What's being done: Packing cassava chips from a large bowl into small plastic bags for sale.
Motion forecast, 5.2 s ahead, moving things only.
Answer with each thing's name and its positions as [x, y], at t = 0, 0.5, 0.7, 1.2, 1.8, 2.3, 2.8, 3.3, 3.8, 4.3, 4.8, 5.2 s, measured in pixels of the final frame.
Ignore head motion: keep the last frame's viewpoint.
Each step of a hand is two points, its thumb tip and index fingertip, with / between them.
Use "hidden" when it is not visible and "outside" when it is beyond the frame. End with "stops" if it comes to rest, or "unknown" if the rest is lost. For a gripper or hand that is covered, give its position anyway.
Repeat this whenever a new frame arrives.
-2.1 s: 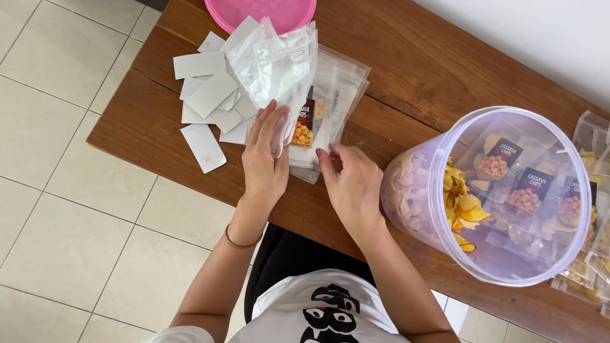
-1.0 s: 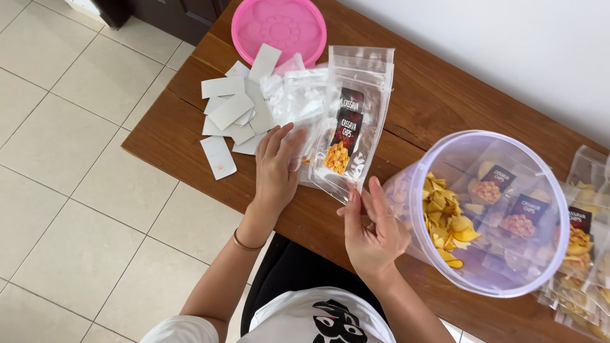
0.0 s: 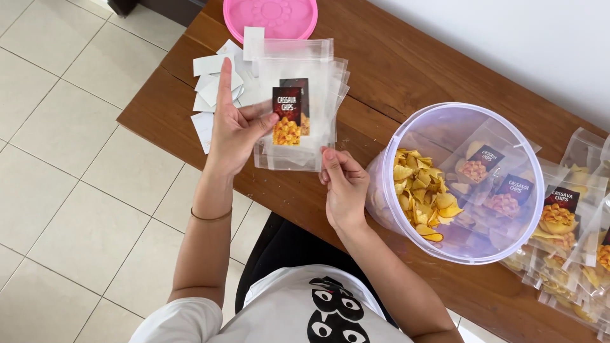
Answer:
clear labelled cassava chips bag: [290, 107] [250, 66] [250, 88] [347, 244] [396, 233] [397, 257] [400, 262] [402, 265] [384, 233] [381, 243] [349, 254] [387, 256]
left hand: [274, 115]/[228, 64] [225, 70]/[229, 63] [226, 78]/[233, 74] [339, 222]/[347, 218] [429, 282]/[381, 274] [426, 298]/[388, 292] [428, 295]/[395, 301] [426, 305]/[388, 300] [368, 261]/[350, 277] [412, 331]/[377, 306] [404, 251]/[442, 245] [415, 327]/[434, 298]
right hand: [328, 152]/[321, 152] [336, 137]/[330, 135] [327, 143]/[331, 134] [394, 289]/[422, 237] [381, 312]/[390, 283] [411, 310]/[410, 305] [406, 313]/[409, 313] [411, 316]/[398, 313] [384, 267]/[397, 294] [424, 284]/[458, 326] [408, 277]/[422, 274] [400, 310]/[423, 271]

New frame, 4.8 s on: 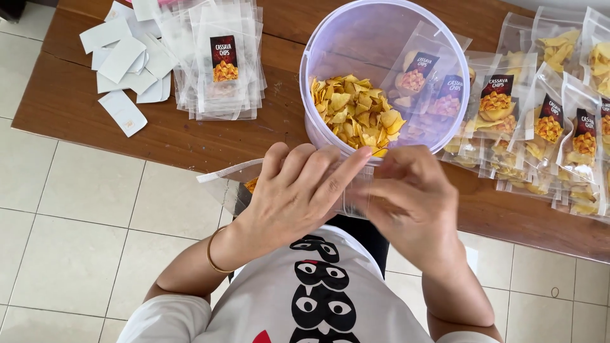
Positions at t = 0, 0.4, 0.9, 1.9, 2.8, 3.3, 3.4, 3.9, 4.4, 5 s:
clear labelled cassava chips bag: [286, 191] [322, 179] [304, 174] [297, 126] [262, 66] [296, 75] [298, 76] [315, 66] [308, 74] [307, 83]
handful of yellow cassava chips: hidden hidden hidden [330, 95] [395, 61] [408, 49] [405, 49] [371, 50] hidden hidden
left hand: [338, 171]/[364, 149] [365, 242]/[364, 203] [350, 190]/[347, 163] [323, 138]/[314, 87] [324, 87]/[273, 18] [371, 92]/[345, 9] [375, 95]/[349, 10] [396, 81]/outside [341, 111]/[328, 17] [332, 113]/[327, 31]
right hand: [349, 196]/[358, 188] [340, 227]/[349, 181] [346, 209]/[349, 197] [340, 117]/[350, 98] [395, 74]/[395, 71] [408, 66]/[397, 48] [405, 64]/[393, 51] [397, 49]/[390, 28] [368, 86]/[371, 96] [345, 106]/[357, 115]

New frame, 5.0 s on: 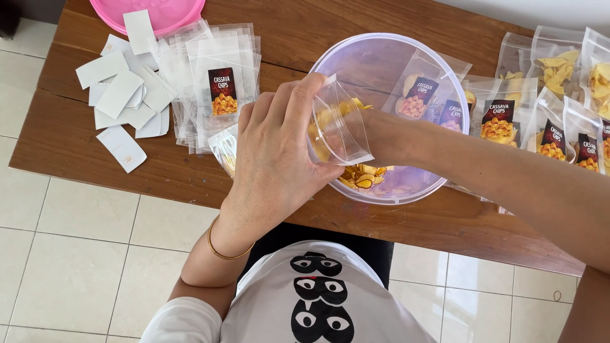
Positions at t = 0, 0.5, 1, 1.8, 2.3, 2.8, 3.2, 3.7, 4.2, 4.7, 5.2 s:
clear labelled cassava chips bag: [303, 131] [302, 128] [308, 120] [295, 121] [297, 124] [297, 124] [304, 117] [323, 111] [301, 104] [293, 101] [300, 102]
handful of yellow cassava chips: hidden hidden hidden hidden hidden [386, 129] [406, 75] [412, 87] hidden hidden hidden
left hand: [329, 157]/[322, 84] [326, 154]/[324, 83] [371, 142]/[346, 63] [350, 145]/[315, 73] [339, 149]/[312, 75] [341, 151]/[312, 73] [368, 141]/[341, 58] [373, 147]/[356, 50] [364, 127]/[317, 16] [353, 119]/[303, 14] [346, 137]/[324, 37]
right hand: [342, 142]/[354, 152] [354, 141]/[372, 149] [424, 97]/[415, 76] [344, 155]/[333, 140] [366, 167]/[353, 155] [390, 139]/[378, 137] [419, 103]/[413, 86] [402, 101]/[384, 63] [377, 95]/[369, 87] [352, 181]/[353, 162] [402, 113]/[393, 99]

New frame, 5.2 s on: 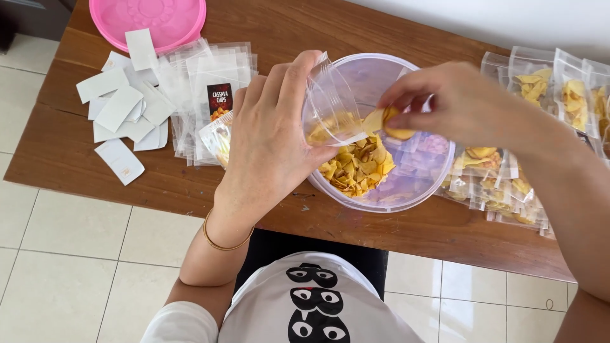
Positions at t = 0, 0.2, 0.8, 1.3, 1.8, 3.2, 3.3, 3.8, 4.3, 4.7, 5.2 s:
clear labelled cassava chips bag: [295, 116] [303, 122] [334, 123] [368, 165] [386, 163] [412, 162] [410, 147] [535, 147] [505, 133] [482, 127] [477, 136]
handful of yellow cassava chips: [389, 122] [426, 97] hidden hidden hidden hidden hidden hidden hidden hidden hidden
left hand: [339, 149]/[317, 59] [356, 149]/[337, 64] [378, 156]/[369, 59] [384, 150]/[373, 78] [391, 121]/[396, 113] [397, 112]/[418, 115] [387, 98]/[410, 99] [508, 270]/[526, 231] [497, 187]/[508, 140] [478, 179]/[480, 138] [463, 266]/[468, 261]
right hand: [389, 125]/[382, 113] [437, 103]/[410, 77] [407, 105]/[418, 75] [432, 118]/[434, 103] [451, 112]/[441, 128] [503, 139]/[443, 139] [448, 147]/[425, 152] [582, 158]/[549, 175] [528, 130]/[517, 137] [504, 127]/[520, 117] unknown

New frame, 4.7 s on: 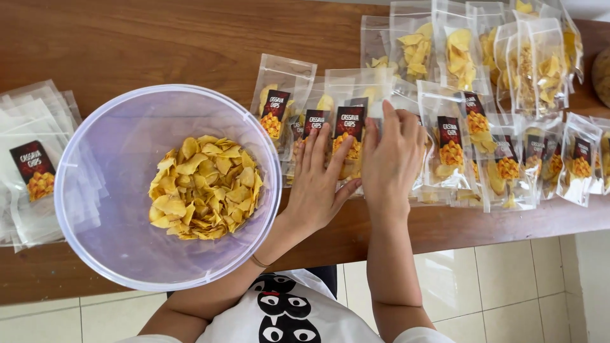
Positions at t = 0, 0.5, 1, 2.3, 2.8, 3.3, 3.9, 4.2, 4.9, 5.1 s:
clear labelled cassava chips bag: [351, 126] [337, 142] stops
clear labelled cassava chips bag: [33, 168] [33, 168] [33, 168] [33, 168] outside [17, 337] [44, 293] [74, 298] [67, 295] [46, 281]
left hand: [362, 182]/[351, 140] [346, 294]/[354, 284] outside outside outside outside outside outside outside outside

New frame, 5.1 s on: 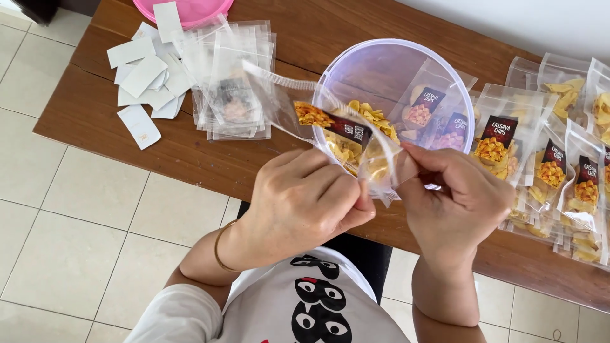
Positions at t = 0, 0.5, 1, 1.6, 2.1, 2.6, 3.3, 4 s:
clear labelled cassava chips bag: [329, 126] [324, 144] [322, 119] [288, 110] [306, 125] [304, 102] [310, 111] [311, 111]
large oval cassava chip: hidden hidden hidden hidden hidden [421, 89] [337, 118] [335, 117]
left hand: [360, 179]/[338, 200] [358, 146]/[407, 105] [398, 116]/[442, 114] [349, 124]/[312, 81] [349, 147]/[324, 95] [362, 127]/[335, 62] [370, 136]/[341, 72] [356, 127]/[337, 70]
right hand: [398, 149]/[407, 161] [376, 152]/[409, 163] [365, 165]/[378, 73] [384, 91]/[385, 89] [343, 102]/[348, 109] [465, 96]/[461, 82] [380, 116]/[376, 109] [375, 137]/[375, 140]

